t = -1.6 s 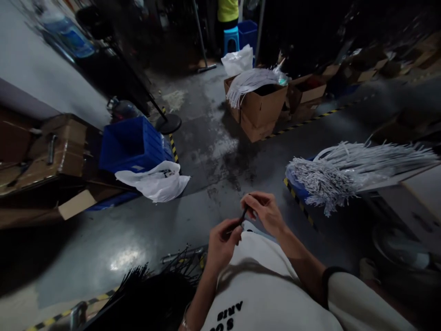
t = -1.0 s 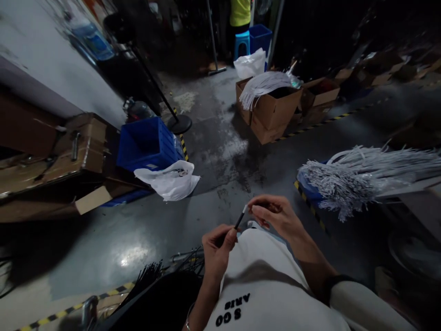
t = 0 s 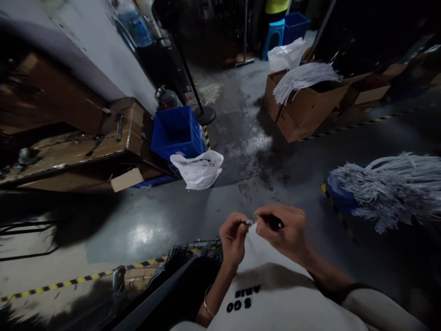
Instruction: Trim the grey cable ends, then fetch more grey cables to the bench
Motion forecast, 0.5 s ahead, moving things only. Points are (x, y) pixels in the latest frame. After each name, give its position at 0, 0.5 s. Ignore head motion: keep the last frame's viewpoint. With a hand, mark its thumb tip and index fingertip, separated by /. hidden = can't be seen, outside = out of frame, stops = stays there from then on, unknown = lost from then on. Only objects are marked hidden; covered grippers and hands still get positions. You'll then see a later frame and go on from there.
short black cable piece: (248, 222) (213, 198)
left hand: (246, 224)/(250, 228) (214, 201)/(224, 207)
right hand: (259, 217)/(255, 220) (217, 199)/(207, 194)

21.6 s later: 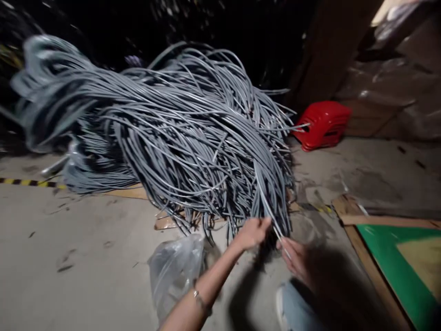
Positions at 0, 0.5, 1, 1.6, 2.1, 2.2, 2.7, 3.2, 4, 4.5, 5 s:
bunch of grey cable sheath offcuts: hidden hidden hidden hidden hidden hidden hidden hidden (315, 260) (302, 252) (293, 246)
left hand: (273, 221)/(268, 237) (271, 203)/(276, 212) (271, 202)/(275, 206) (269, 203)/(274, 203) (260, 199)/(263, 203) (260, 200)/(264, 204) (294, 219)/(298, 223) (267, 208)/(271, 214) (287, 205)/(295, 211) (295, 210)/(299, 218) (287, 212)/(284, 217)
right hand: (283, 240)/(279, 250) (284, 239)/(285, 250) (292, 242)/(293, 256) (285, 234)/(290, 239) (296, 228)/(295, 231) (299, 231)/(299, 232) (302, 263)/(297, 272) (329, 255)/(324, 262) (307, 254)/(308, 269) (320, 266)/(322, 284) (288, 247)/(289, 244)

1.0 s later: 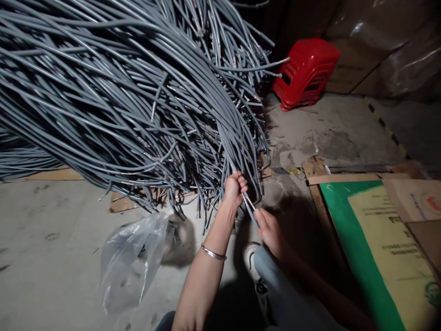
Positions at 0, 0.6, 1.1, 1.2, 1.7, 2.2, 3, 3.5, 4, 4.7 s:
bunch of grey cable sheath offcuts: hidden hidden hidden hidden hidden hidden (277, 222) (268, 214) (261, 209) (278, 232)
left hand: (237, 170)/(240, 174) (235, 171)/(241, 171) (226, 167)/(229, 172) (226, 168)/(231, 173) (261, 186)/(265, 189) (234, 176)/(239, 183) (255, 171)/(263, 177) (264, 176)/(267, 183) (255, 179)/(253, 184) (256, 184)/(263, 189)
right hand: (256, 211)/(256, 223) (250, 202)/(256, 206) (263, 194)/(263, 196) (267, 195)/(267, 196) (266, 225)/(261, 232) (291, 215)/(286, 220) (270, 219)/(270, 231) (280, 229)/(281, 242) (257, 210)/(258, 207) (270, 227)/(270, 238)

